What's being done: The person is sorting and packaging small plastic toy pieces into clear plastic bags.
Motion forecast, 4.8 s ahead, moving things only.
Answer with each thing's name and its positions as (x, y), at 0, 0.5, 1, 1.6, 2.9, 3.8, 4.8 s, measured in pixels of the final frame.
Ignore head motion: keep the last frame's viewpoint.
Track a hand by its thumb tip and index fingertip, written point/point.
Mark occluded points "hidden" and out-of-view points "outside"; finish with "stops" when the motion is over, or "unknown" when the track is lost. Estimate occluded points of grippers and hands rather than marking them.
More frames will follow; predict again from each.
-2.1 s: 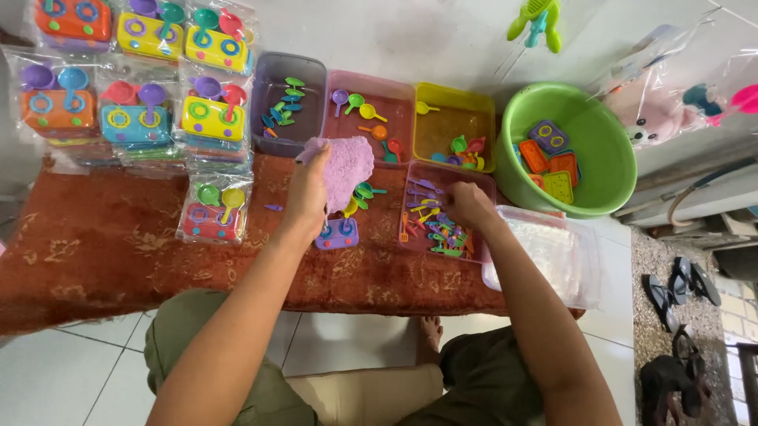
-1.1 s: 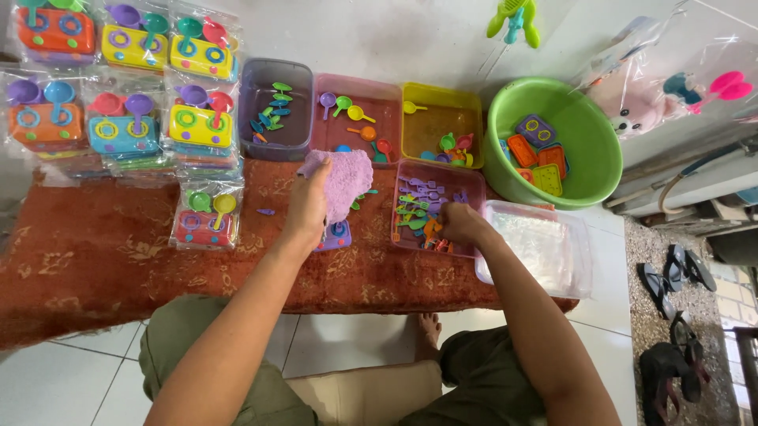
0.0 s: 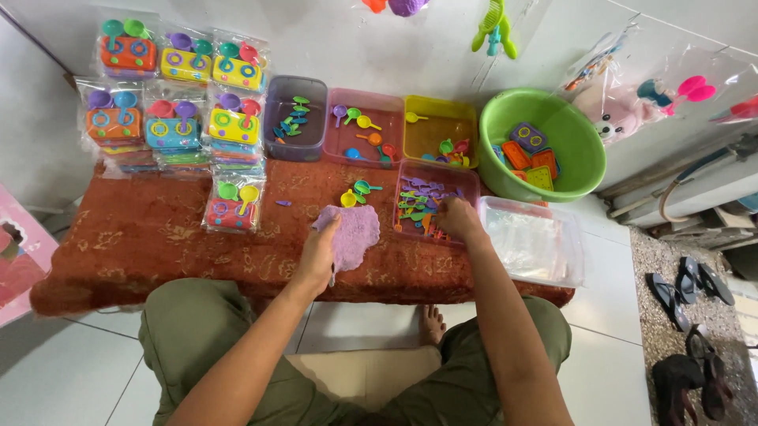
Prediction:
lilac wiping cloth: (353, 234) (353, 242) (328, 234) (275, 216) (353, 256) (323, 249) (330, 244)
orange toy knife: (447, 201) (442, 209) (372, 168) (305, 169) hidden (350, 243) (355, 209)
left hand: (347, 213)/(352, 219) (346, 221)/(348, 223) (310, 212)/(320, 217) (262, 206)/(267, 204) (377, 251)/(368, 244) (348, 235)/(335, 230) (317, 221)/(317, 229)
right hand: (438, 218)/(441, 214) (432, 217)/(432, 209) (377, 179)/(383, 173) (318, 176)/(321, 171) (368, 254)/(371, 255) (350, 243)/(353, 236) (383, 223)/(401, 212)

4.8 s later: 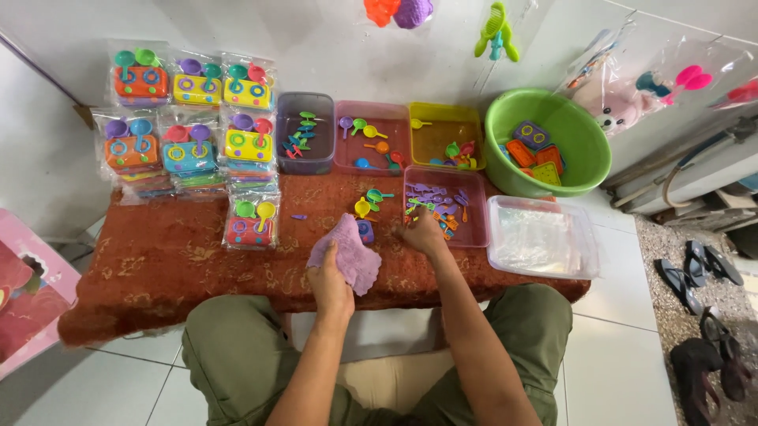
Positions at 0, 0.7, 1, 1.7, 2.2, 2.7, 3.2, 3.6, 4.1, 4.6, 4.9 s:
lilac wiping cloth: (349, 254) (365, 259) (363, 259) (342, 253) (370, 213) (366, 215) (365, 213) (338, 191) (341, 181) stops
orange toy spatula: hidden hidden hidden hidden (382, 205) (384, 207) (387, 209) (399, 204) (386, 234) stops
left hand: (337, 234)/(336, 240) (353, 236)/(344, 245) (355, 240)/(345, 241) (329, 231)/(321, 235) (336, 185)/(365, 180) (379, 216)/(369, 201) (367, 209)/(366, 208) (317, 183)/(317, 181) (288, 160)/(309, 157) (304, 165)/(313, 163) (309, 168)/(319, 167)
right hand: (395, 230)/(411, 218) (424, 211)/(428, 211) (396, 211)/(395, 206) (402, 216)/(406, 209) (395, 208)/(401, 197) (385, 216)/(387, 206) (388, 209)/(392, 200) (398, 208)/(399, 199) (456, 224)/(454, 217) (457, 223)/(459, 223) (452, 218)/(456, 219)

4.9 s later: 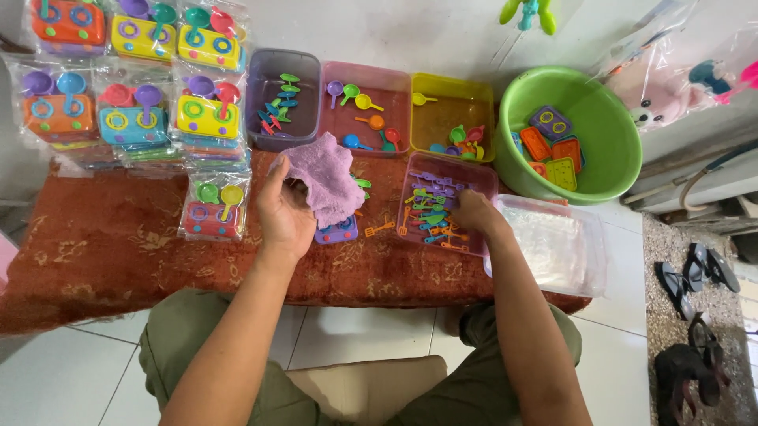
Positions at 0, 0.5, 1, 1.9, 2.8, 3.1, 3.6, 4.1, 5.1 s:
lilac wiping cloth: (324, 178) (328, 178) (336, 195) (352, 217) (320, 187) (308, 186) (285, 181) (264, 215) (292, 243)
orange toy spoon: hidden hidden (437, 170) hidden (382, 191) (363, 209) (370, 235) stops
left hand: (280, 154)/(296, 152) (286, 150)/(295, 153) (305, 164)/(315, 176) (365, 209)/(357, 205) (324, 183)/(325, 181) (300, 174)/(295, 175) (207, 158)/(257, 140) (271, 187)/(268, 189) (287, 205)/(272, 185)
right hand: (456, 211)/(460, 211) (457, 209)/(459, 208) (448, 191)/(442, 182) (384, 212)/(387, 202) (402, 196)/(403, 187) (368, 218)/(366, 210) (519, 207)/(519, 208) (495, 237)/(496, 230) (549, 186)/(552, 207)

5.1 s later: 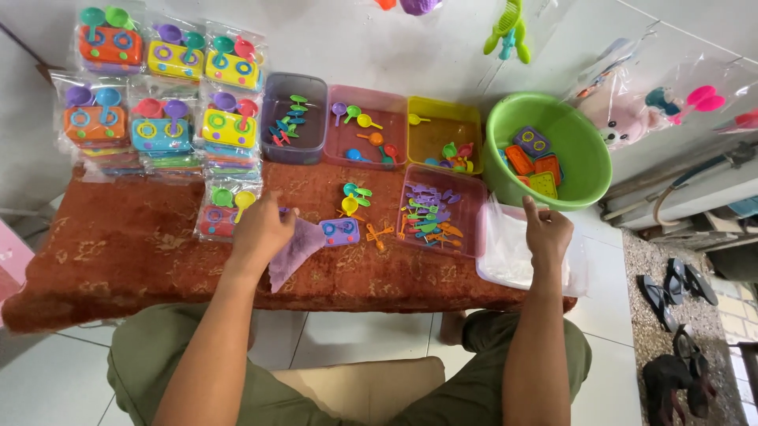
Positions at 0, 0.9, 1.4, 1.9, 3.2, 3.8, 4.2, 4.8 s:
lilac wiping cloth: (296, 248) (276, 244) stops
purple toy stove: (340, 232) (340, 232) (340, 232) (340, 232) (347, 205) (403, 187) (406, 184) (422, 181)
clear plastic bag: (512, 237) (408, 281) (388, 289) (346, 237) (318, 192) (382, 212) (386, 208) (376, 220)
left hand: (292, 215)/(278, 197) (406, 265)/(404, 214) (394, 251)/(398, 238) (344, 181)/(342, 189) (317, 181)/(315, 179) (382, 195)/(374, 173) (382, 200)/(380, 192) (389, 213)/(387, 201)
right hand: (531, 198)/(534, 218) (392, 246)/(401, 224) (416, 225)/(417, 219) (385, 229)/(383, 225) (354, 205)/(352, 199) (419, 181)/(407, 187) (423, 174)/(407, 175) (435, 180)/(427, 173)

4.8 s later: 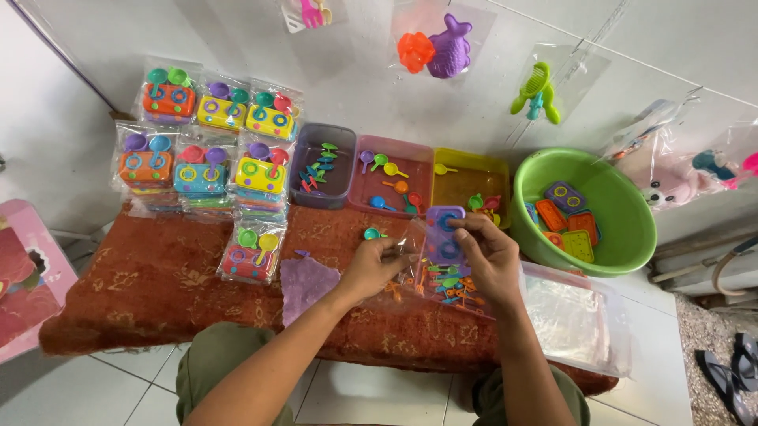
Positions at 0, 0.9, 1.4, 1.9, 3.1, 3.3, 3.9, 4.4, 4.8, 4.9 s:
purple toy stove: (445, 234) (448, 238) (452, 247) (454, 252) (446, 250) (440, 252) (426, 265) (420, 253) (409, 246) (406, 244)
clear plastic bag: (400, 267) (409, 270) (410, 276) (412, 278) (412, 278) (413, 278) (415, 279) (416, 266) (406, 258) (405, 240)
left hand: (413, 261)/(411, 249) (414, 255)/(419, 255) (416, 261)/(420, 253) (416, 267)/(416, 256) (424, 269)/(422, 266) (422, 265)/(424, 258) (418, 259)/(420, 250) (412, 243)/(413, 234) (408, 246)/(408, 217) (406, 266)/(397, 217)
right hand: (459, 233)/(450, 226) (443, 253)/(448, 234) (449, 245)/(453, 245) (448, 240)/(451, 250) (433, 266)/(439, 245) (435, 263)/(439, 220) (434, 246)/(436, 237) (429, 246)/(430, 244) (420, 236)/(422, 240) (419, 226)/(421, 229)

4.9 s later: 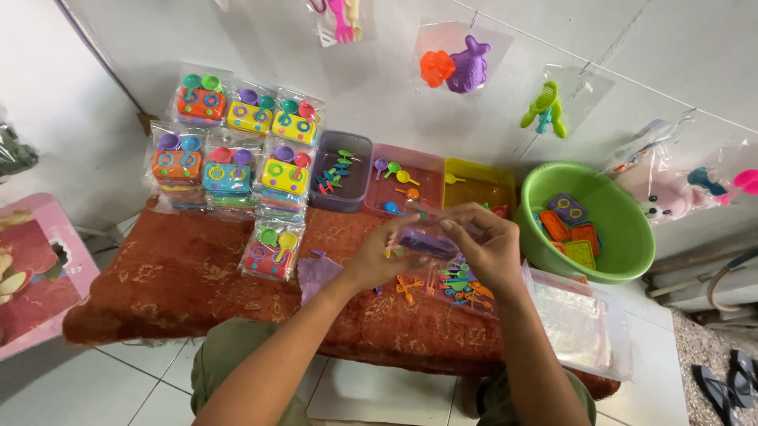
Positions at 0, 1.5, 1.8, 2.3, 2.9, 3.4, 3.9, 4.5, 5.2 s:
purple toy stove: (426, 243) (430, 255) (381, 241) (312, 222) (325, 232) (337, 250) (349, 255) (353, 264) (383, 312)
clear plastic bag: (425, 239) (431, 234) (368, 202) (285, 165) (304, 172) (327, 188) (342, 192) (354, 201) (419, 275)
small purple plastic piece: (319, 253) (319, 253) (319, 253) (343, 270) (372, 289) hidden hidden (390, 286) hidden
left hand: (423, 264)/(416, 218) (437, 300)/(399, 222) (380, 238)/(374, 207) (289, 180)/(303, 165) (304, 184)/(323, 175) (339, 190)/(349, 189) (343, 200)/(357, 198) (348, 208)/(362, 201) (419, 278)/(427, 280)
right hand: (440, 225)/(442, 228) (439, 207)/(439, 213) (357, 196)/(366, 189) (325, 254)/(326, 253) (375, 280)/(376, 274) (368, 297)/(358, 282) (374, 302)/(365, 295) (384, 286)/(377, 280) (476, 245)/(469, 234)

